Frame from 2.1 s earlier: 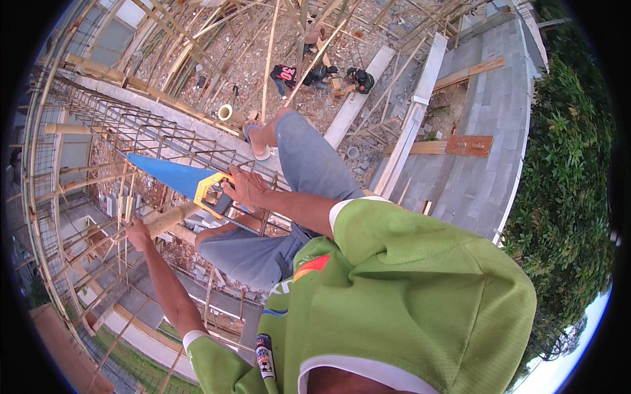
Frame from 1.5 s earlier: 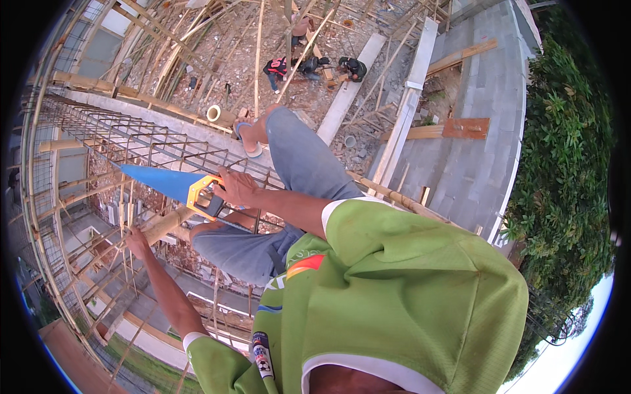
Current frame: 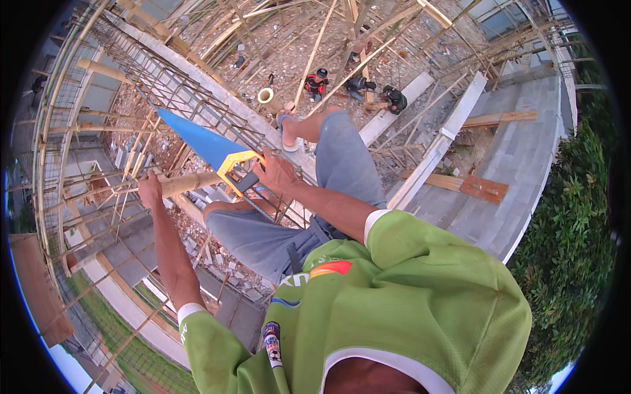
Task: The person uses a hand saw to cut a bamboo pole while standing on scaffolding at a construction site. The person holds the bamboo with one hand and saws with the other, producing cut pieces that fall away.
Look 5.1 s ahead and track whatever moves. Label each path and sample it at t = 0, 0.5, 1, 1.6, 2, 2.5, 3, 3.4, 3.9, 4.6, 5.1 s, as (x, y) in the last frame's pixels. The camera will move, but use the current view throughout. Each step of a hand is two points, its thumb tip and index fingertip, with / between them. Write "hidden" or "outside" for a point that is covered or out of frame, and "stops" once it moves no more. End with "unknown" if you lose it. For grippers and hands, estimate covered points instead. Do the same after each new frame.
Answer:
left hand: (150, 171)/(147, 172) (150, 172)/(148, 173) (149, 170)/(146, 174) (149, 169)/(147, 175) (150, 168)/(149, 176) (152, 168)/(149, 173) (154, 168)/(152, 172) (153, 169)/(151, 172) (150, 168)/(148, 174) (221, 188)/(215, 189) (231, 189)/(234, 187)

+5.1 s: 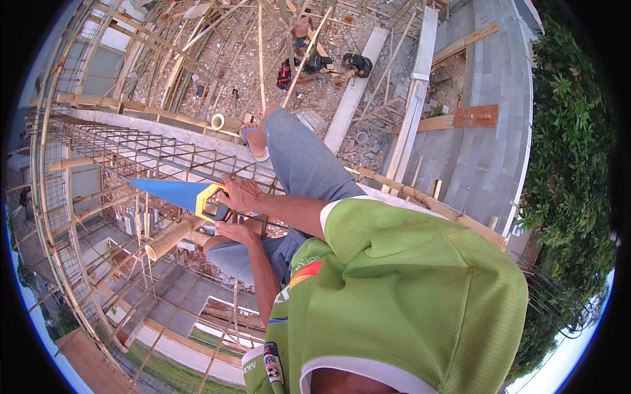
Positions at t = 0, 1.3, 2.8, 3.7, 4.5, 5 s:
blue hand saw with yellow handle: (188, 196) (188, 197) (187, 197) (188, 195) (191, 187) (195, 184)
left hand: (214, 223)/(219, 219) (220, 218)/(221, 216) (220, 218)/(226, 217) (219, 217)/(225, 216) (131, 245)/(128, 247) (137, 228)/(143, 233)
right hand: (221, 196)/(228, 182) (223, 194)/(231, 182) (223, 194)/(231, 183) (224, 193)/(232, 182) (227, 183)/(227, 171) (231, 180)/(229, 168)

